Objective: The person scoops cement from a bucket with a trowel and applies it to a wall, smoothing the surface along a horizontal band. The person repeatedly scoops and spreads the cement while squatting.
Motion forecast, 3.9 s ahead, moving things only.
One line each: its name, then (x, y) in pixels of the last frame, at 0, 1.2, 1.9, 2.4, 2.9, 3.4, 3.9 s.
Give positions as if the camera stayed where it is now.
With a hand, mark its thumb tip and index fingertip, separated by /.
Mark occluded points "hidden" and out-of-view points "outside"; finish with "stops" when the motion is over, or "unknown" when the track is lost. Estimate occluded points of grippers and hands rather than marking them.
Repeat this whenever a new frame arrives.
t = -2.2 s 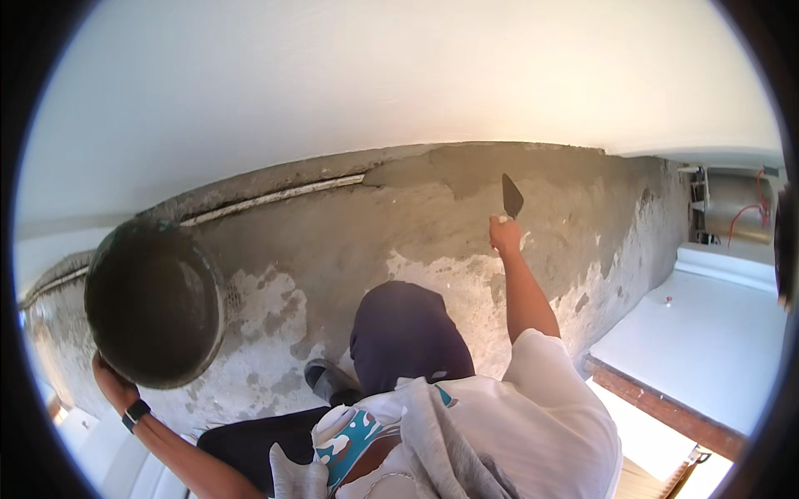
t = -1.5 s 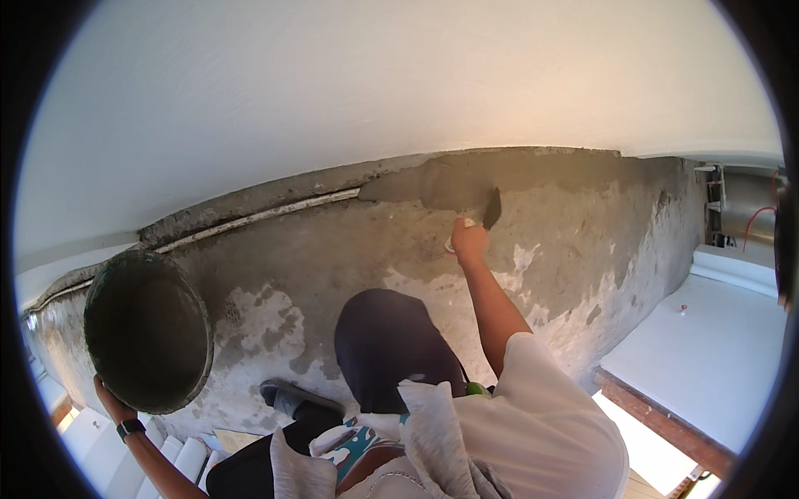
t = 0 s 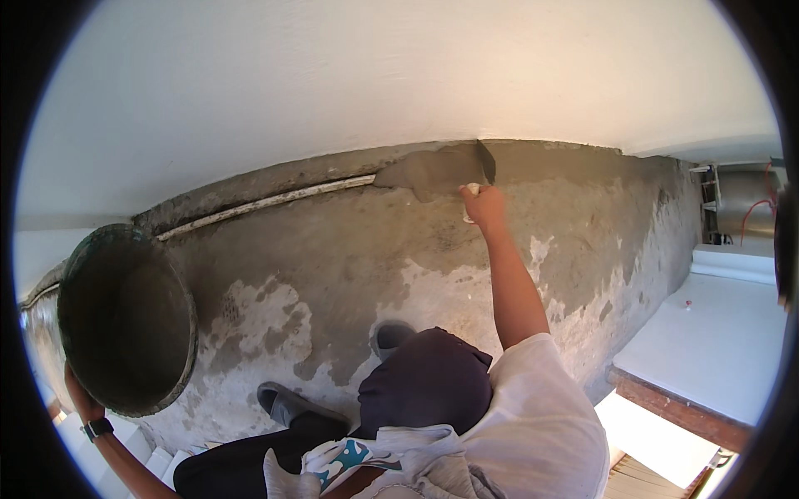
pointed trowel with pale handle: (484, 170) (464, 149) (435, 157) (446, 181) (433, 201) (447, 184) (432, 177)
right hand: (463, 190)/(471, 199) (478, 182)/(483, 169) (444, 188)/(450, 172) (455, 209)/(465, 196) (394, 230)/(406, 237) (401, 205)/(409, 212) (402, 214)/(412, 215)

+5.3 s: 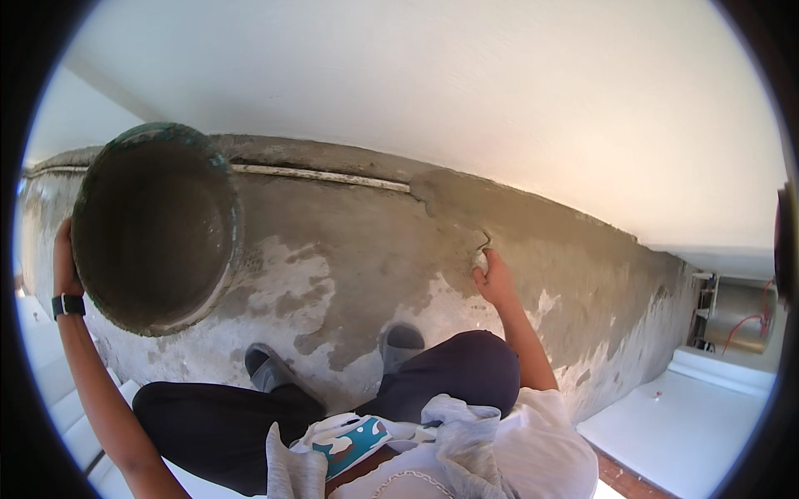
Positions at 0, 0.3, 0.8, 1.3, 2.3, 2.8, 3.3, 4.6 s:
dark cement-coated bucket: (157, 230) (149, 229) (141, 231) (138, 232) (134, 236) (133, 239) (136, 235) (130, 235)
pointed trowel with pale handle: (473, 230) (449, 213) (441, 204) (505, 219) (485, 185) (496, 192) (496, 208) (518, 221)
left hand: (75, 216)/(91, 212) (72, 217)/(86, 212) (70, 222)/(80, 216) (66, 224)/(79, 221) (65, 226)/(78, 225) stops
right hand: (470, 264)/(481, 249) (455, 249)/(466, 237) (451, 228)/(459, 236) (512, 243)/(519, 249) (488, 213)/(495, 205) (493, 216)/(500, 208) (500, 234)/(507, 234) (531, 233)/(530, 245)

